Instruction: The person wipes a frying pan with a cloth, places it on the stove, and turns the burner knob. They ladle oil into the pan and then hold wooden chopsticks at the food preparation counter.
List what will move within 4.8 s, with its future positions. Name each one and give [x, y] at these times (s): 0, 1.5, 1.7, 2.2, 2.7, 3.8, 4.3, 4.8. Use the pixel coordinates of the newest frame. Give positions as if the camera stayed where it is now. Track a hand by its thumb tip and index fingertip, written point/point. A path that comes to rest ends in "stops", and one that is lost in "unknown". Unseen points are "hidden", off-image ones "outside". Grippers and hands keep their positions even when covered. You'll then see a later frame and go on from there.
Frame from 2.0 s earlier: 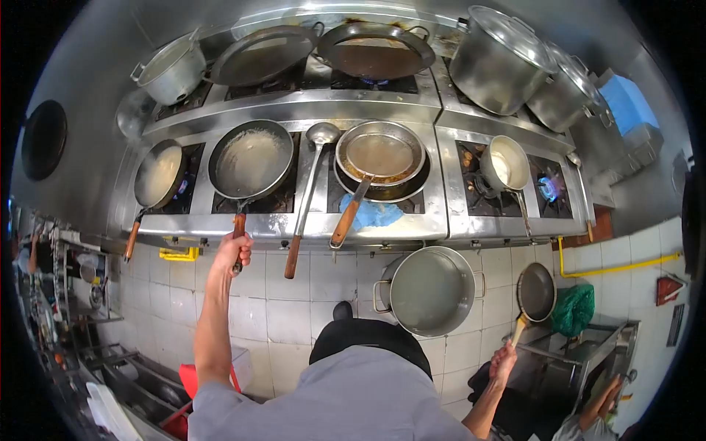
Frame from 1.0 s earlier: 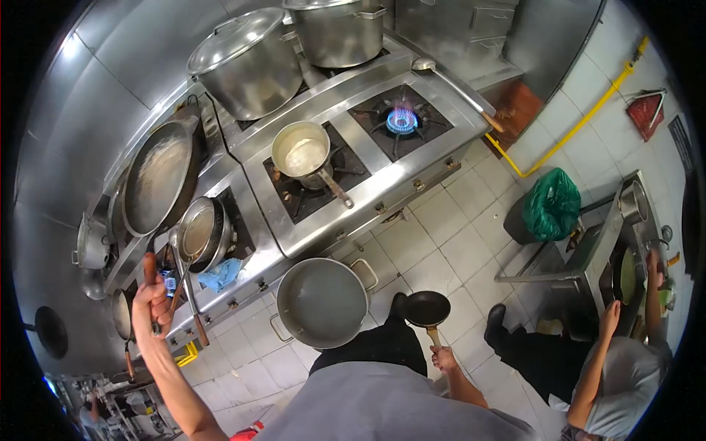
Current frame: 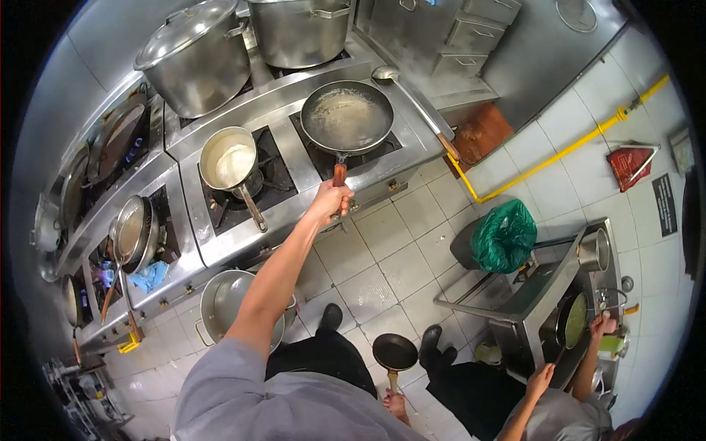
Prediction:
small black frying pan with pale handle: [395, 352] [66, 293] [88, 281] [98, 272] stops
brass burner knob: hidden [101, 369] [106, 360] [116, 341] [124, 328] [130, 322] [128, 324] hidden
left hand: [352, 189]/[344, 190] outside outside outside outside outside outside outside
right hand: [552, 365]/[551, 360] [92, 356]/[98, 359] [99, 327]/[103, 329] [103, 316]/[108, 322] [123, 331]/[129, 326] [132, 317]/[134, 319] stops

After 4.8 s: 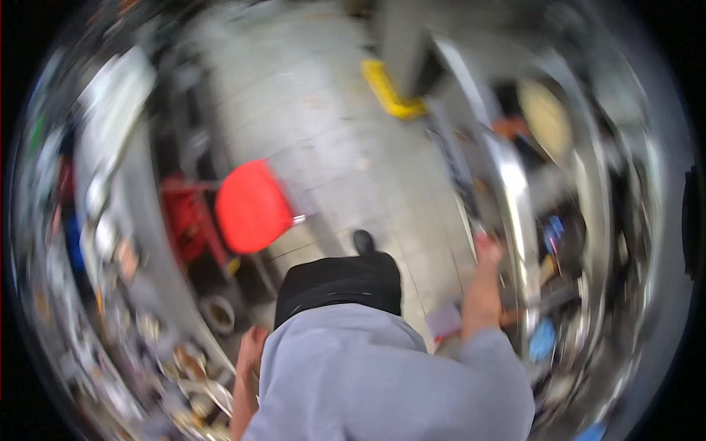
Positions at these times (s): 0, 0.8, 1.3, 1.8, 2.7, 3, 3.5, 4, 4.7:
shallow steel meat bowl: [127, 259] [127, 259] [136, 244] [377, 347] outside outside outside outside outside
left hand: [263, 328]/[262, 330] [139, 275]/[144, 271] [146, 251]/[148, 251] [347, 343]/[347, 341] [479, 432]/[480, 428] [492, 409]/[493, 407] [411, 417]/[414, 415] [396, 420]/[399, 416] [398, 424]/[400, 422]
right hand: [492, 233]/[486, 229] [323, 275]/[330, 280] [336, 334]/[341, 341] [374, 397]/[376, 388] outside outside outside [542, 437]/[544, 437] outside

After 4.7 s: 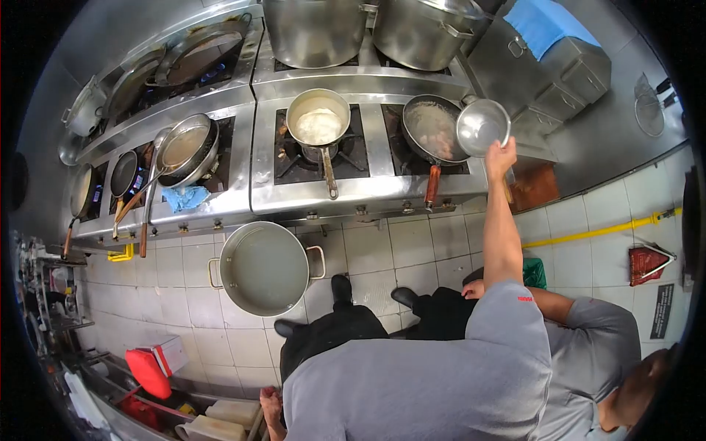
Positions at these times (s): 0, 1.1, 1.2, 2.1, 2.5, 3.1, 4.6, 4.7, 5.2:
shallow steel meat bowl: [483, 127] [162, 358] [157, 369] outside hidden hidden hidden hidden hidden
long steel ladle with wooden handle: [151, 193] [151, 193] [151, 193] [151, 193] [151, 193] [151, 187] [111, 120] [107, 121] [102, 131]
left hand: [274, 387]/[271, 384] [256, 431]/[259, 430] [266, 432]/[268, 432] [184, 416]/[194, 417] [148, 379]/[156, 380] [118, 315]/[119, 312] [120, 322]/[124, 322] [119, 321]/[123, 321] [116, 325]/[119, 325]
right hand: [499, 139]/[501, 141] [170, 335]/[167, 333] [162, 351]/[159, 348] [165, 398]/[167, 393] [170, 348]/[187, 344] [138, 236]/[151, 228] [93, 139]/[92, 142] [88, 140]/[87, 143] [80, 149]/[79, 153]

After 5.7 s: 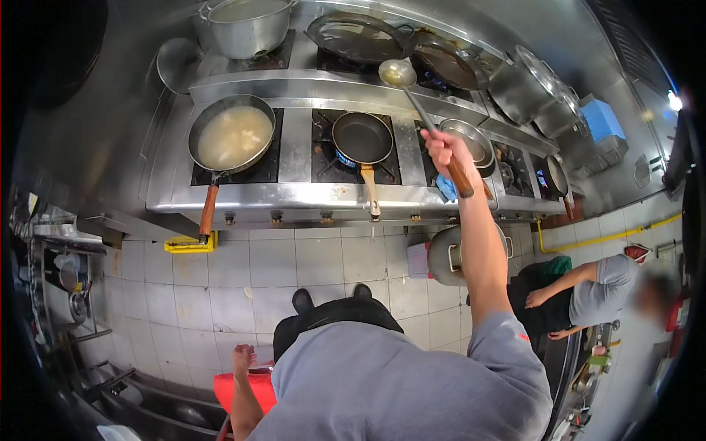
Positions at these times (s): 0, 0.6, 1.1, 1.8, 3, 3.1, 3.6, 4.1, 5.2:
long steel ladle with wooden handle: [424, 117] [407, 179] [406, 173] [421, 170] stops
left hand: [250, 344]/[249, 344] [306, 347]/[302, 347] [319, 373]/[319, 374] [303, 357]/[302, 356] [340, 226]/[339, 227] [335, 221]/[332, 223] [328, 215]/[325, 217] [337, 219]/[323, 216] [336, 234]/[322, 231]
right hand: [435, 129]/[425, 131] [421, 206]/[421, 204] [428, 208]/[431, 198] [420, 198]/[425, 190] [355, 371]/[353, 366] [347, 394]/[347, 390] [342, 395]/[341, 396] [369, 399]/[363, 401] [399, 361]/[394, 365]

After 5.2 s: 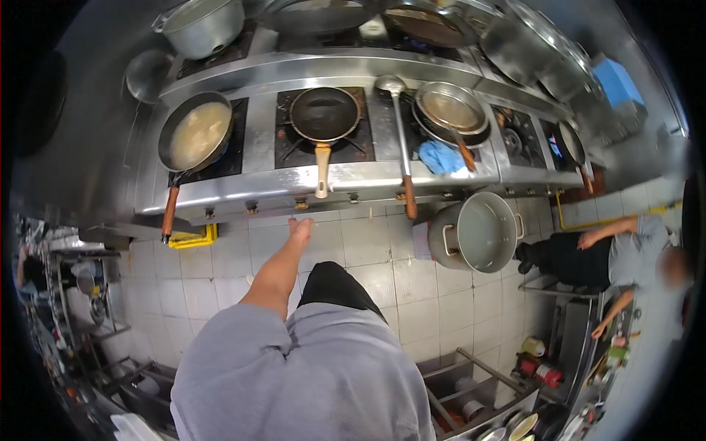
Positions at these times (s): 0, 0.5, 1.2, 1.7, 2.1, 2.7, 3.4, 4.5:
left hand: [313, 220]/[301, 217] [306, 212]/[298, 208] [389, 322]/[384, 320] [397, 409]/[392, 405] [383, 428]/[380, 424] [375, 426]/[372, 421] [358, 431]/[356, 426] [358, 439]/[356, 435]
right hand: [382, 357]/[381, 359] [377, 350]/[378, 353] [377, 389]/[365, 387] [414, 422]/[413, 407] [422, 427]/[410, 410] [409, 422]/[398, 415] [388, 431]/[378, 424] outside/[384, 434]

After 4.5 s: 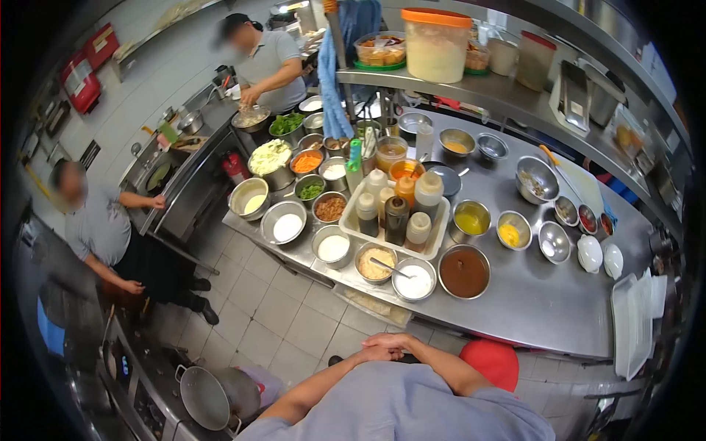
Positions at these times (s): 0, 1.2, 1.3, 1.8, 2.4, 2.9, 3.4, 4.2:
long wooden chopsticks: hidden hidden hidden hidden [342, 140] [298, 138] [354, 349] [403, 311]
left hand: [401, 356]/[403, 355] [382, 356]/[383, 355] [364, 355]/[364, 354] [286, 395]/[289, 397] [344, 410]/[347, 412] [379, 423]/[381, 421] [400, 427]/[402, 426] [434, 436]/[436, 434]
right hand: [365, 340]/[371, 352] [345, 344]/[348, 345] [334, 321]/[334, 314] [353, 118]/[348, 102] [339, 110]/[339, 108] [282, 93]/[287, 84] [349, 295]/[348, 295] [378, 293]/[378, 288]

